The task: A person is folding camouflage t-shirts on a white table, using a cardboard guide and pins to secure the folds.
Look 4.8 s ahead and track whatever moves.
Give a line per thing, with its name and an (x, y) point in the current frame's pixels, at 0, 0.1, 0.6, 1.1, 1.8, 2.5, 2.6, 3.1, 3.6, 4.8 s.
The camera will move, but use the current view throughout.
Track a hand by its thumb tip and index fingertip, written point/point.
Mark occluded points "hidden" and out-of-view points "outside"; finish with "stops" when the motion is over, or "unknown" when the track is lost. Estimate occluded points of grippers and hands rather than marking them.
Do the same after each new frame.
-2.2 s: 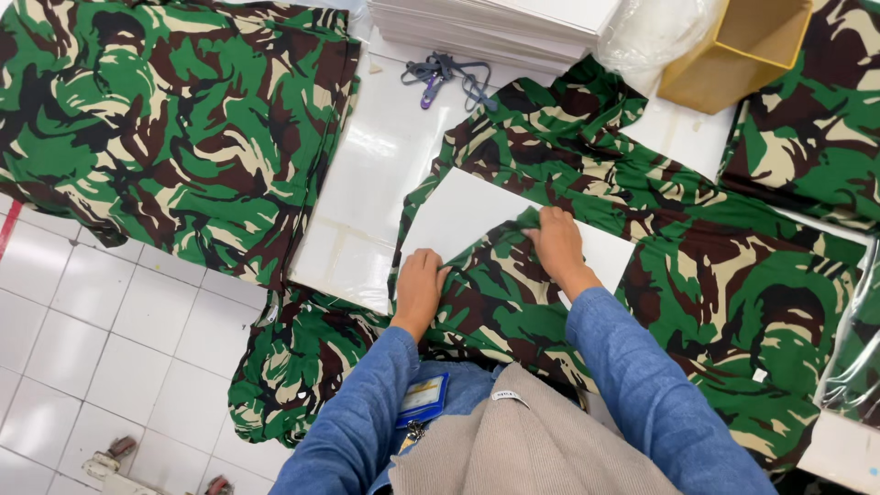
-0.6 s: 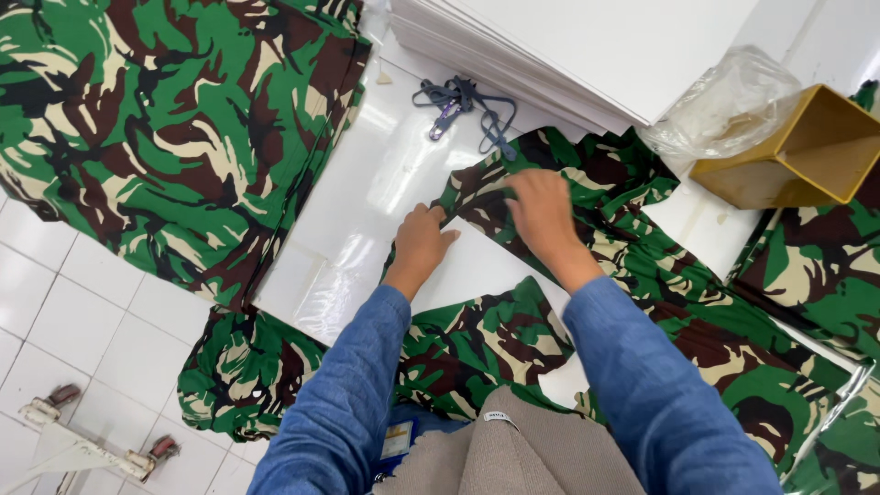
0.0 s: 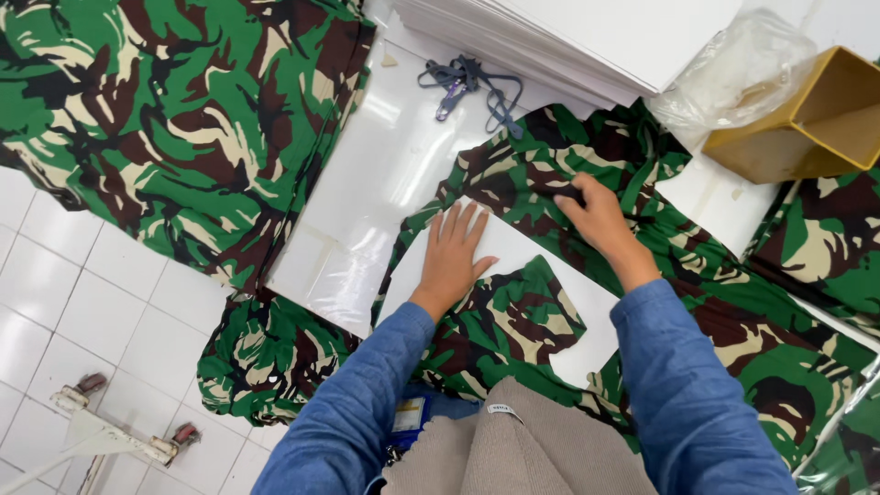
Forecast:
camouflage t-shirt: (605, 316) (599, 314) (584, 314) (569, 324) (567, 327) (599, 309) (593, 316) (577, 324) (573, 327) (583, 311)
left hand: (498, 264)/(487, 220) (500, 264)/(488, 220) (462, 260)/(457, 217) (435, 305)/(430, 295) (446, 300)/(437, 290) (445, 294)/(433, 294) (446, 302)/(436, 293) (443, 301)/(438, 303) (442, 294)/(439, 291) (446, 301)/(427, 285)
right hand: (557, 211)/(568, 202) (566, 206)/(576, 206) (503, 324)/(501, 317) (452, 327)/(471, 307) (466, 307)/(459, 304) (517, 305)/(514, 300) (519, 297)/(525, 295) (467, 318)/(473, 301) (453, 315)/(451, 315) unknown

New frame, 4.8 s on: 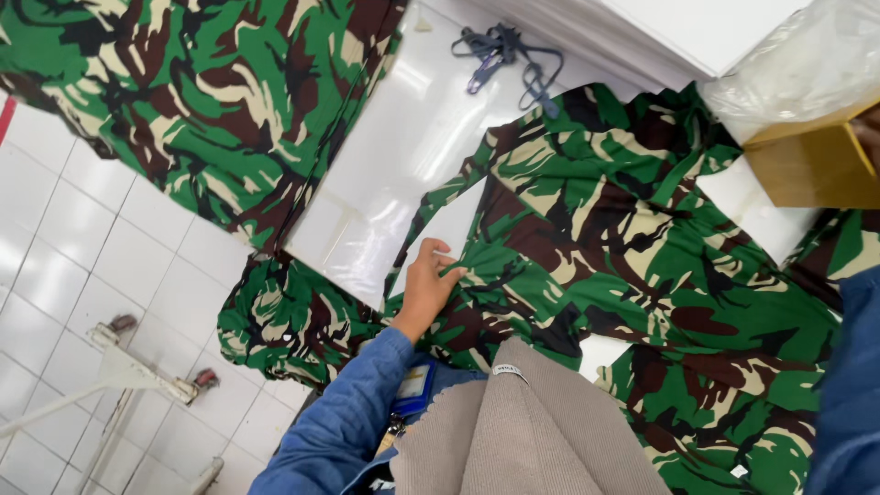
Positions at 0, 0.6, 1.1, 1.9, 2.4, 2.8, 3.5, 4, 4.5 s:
camouflage t-shirt: (605, 302) (587, 329) (579, 328) (593, 338) (628, 354) (605, 336) (597, 352) (599, 361) (579, 354)
left hand: (463, 280)/(445, 262) (457, 283)/(445, 267) (452, 283)/(439, 265) (457, 280)/(439, 258) (462, 283)/(462, 264) (577, 357)/(607, 329) (596, 358)/(619, 366) (579, 404)/(619, 368) (581, 395)/(613, 369)

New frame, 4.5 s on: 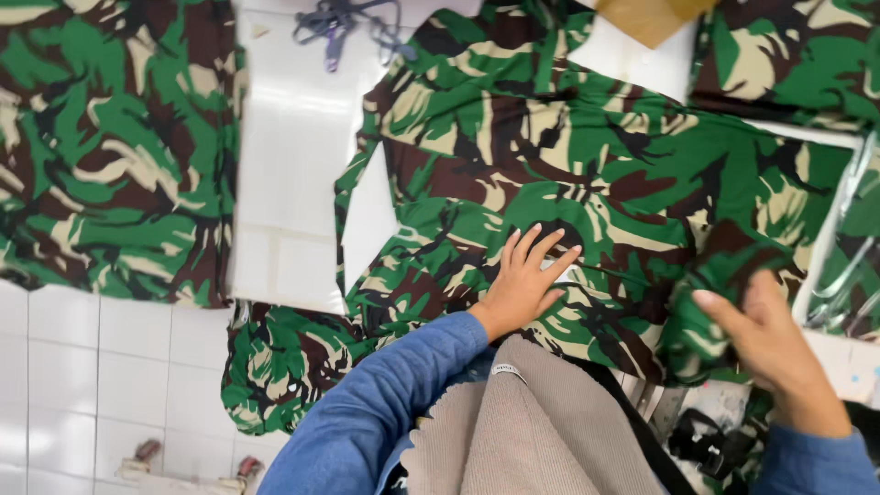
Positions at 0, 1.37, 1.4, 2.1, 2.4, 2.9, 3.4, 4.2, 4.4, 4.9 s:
camouflage t-shirt: (543, 261) (515, 249) (517, 249) (518, 239) (520, 237) (517, 234) (518, 237) (510, 230) (509, 230) (517, 227)
white cardboard sheet: (369, 220) (485, 138) (488, 138) (459, 131) (472, 120) (491, 71) stops
left hand: (560, 299)/(575, 259) (433, 187)/(424, 176) (434, 186)/(426, 176) (442, 181)/(418, 168) (434, 161)/(427, 156) (500, 241)/(489, 195) (555, 150)/(538, 147) (560, 138)/(553, 125) (559, 135)/(553, 131) (555, 138)/(554, 134)
right hand: (701, 301)/(716, 282) (560, 156)/(577, 146) (558, 156)/(576, 146) (564, 129)/(569, 133) (561, 113)/(558, 118) (574, 127)/(583, 122) (565, 141)/(568, 131) outside outside (570, 70)/(576, 70)

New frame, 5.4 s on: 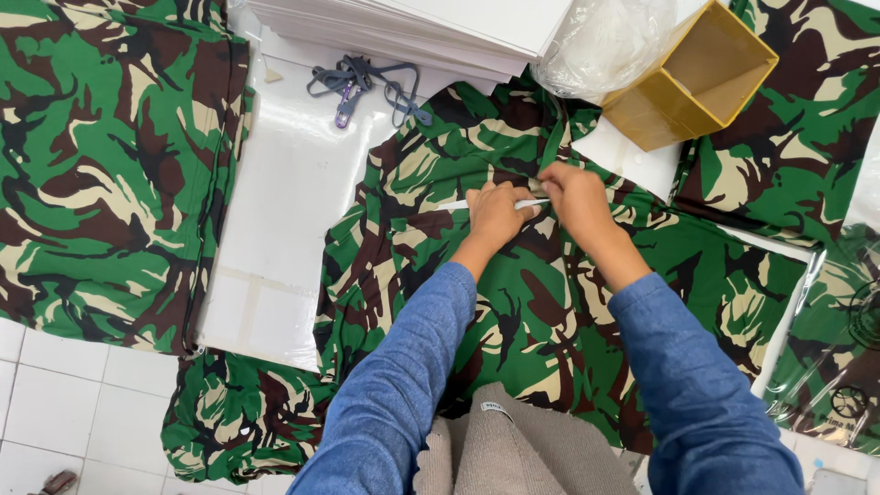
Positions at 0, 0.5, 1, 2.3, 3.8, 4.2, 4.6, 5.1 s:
camouflage t-shirt: (495, 302) (498, 304) (484, 307) (477, 323) (485, 316) (483, 317) stops
small clear plastic clip: (539, 186) (532, 202) hidden (538, 214) stops
small clear plastic clip: hidden hidden hidden hidden (596, 24) (439, 275) (447, 275) (404, 218)
left hand: (537, 217)/(535, 212) (537, 216)/(532, 214) (445, 244)/(431, 222) (408, 252)/(402, 255) (401, 239)/(402, 241) stops
right hand: (546, 195)/(542, 189) (536, 204)/(538, 201) (507, 239)/(507, 219) (449, 235)/(468, 236) (610, 32)/(604, 35) (446, 267)/(437, 259) (454, 284)/(461, 274) (412, 219)/(412, 221)

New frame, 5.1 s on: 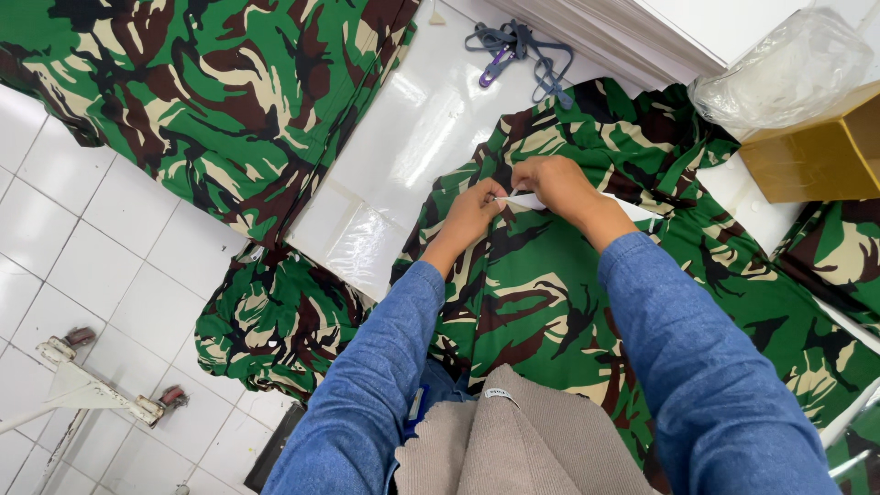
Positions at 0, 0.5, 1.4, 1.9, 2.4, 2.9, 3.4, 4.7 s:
camouflage t-shirt: (557, 309) (555, 311) (563, 308) (567, 304) outside outside outside outside
white cardboard sheet: (605, 206) (605, 206) (605, 206) (624, 215) outside outside hidden hidden
left hand: (505, 212)/(507, 206) (501, 214)/(504, 210) (548, 258)/(557, 236) (522, 312)/(491, 262) (678, 390)/(697, 344) (576, 297)/(585, 263) (582, 288)/(596, 249) (451, 277)/(445, 239)
right hand: (522, 193)/(522, 195) (507, 207)/(509, 198) (567, 241)/(567, 232) (613, 357)/(637, 354) outside outside outside (686, 50)/outside

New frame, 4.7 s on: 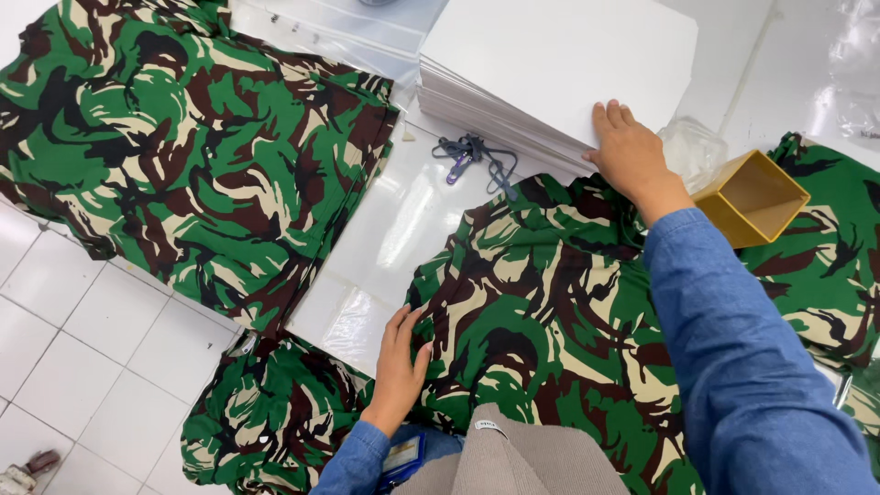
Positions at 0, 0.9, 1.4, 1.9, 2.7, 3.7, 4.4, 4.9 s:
camouflage t-shirt: (577, 337) (577, 337) (577, 337) (577, 337) (577, 337) (570, 348) (603, 370) (588, 360)
white cardboard sheet: (564, 62) (581, 20) (675, 411) (538, 328) (535, 331) (529, 314) stops
left hand: (429, 350)/(421, 317) (472, 332)/(459, 294) (492, 408)/(531, 415) (417, 359)/(405, 346) (412, 362)/(408, 346) (430, 429)/(422, 425) (497, 367)/(495, 317) (499, 366)/(493, 316)
right hand: (587, 158)/(600, 108) (620, 121)/(618, 122) (748, 406)/(777, 370) (598, 384)/(622, 379) (591, 400)/(623, 400) (436, 361)/(467, 304) (538, 367)/(541, 352) outside

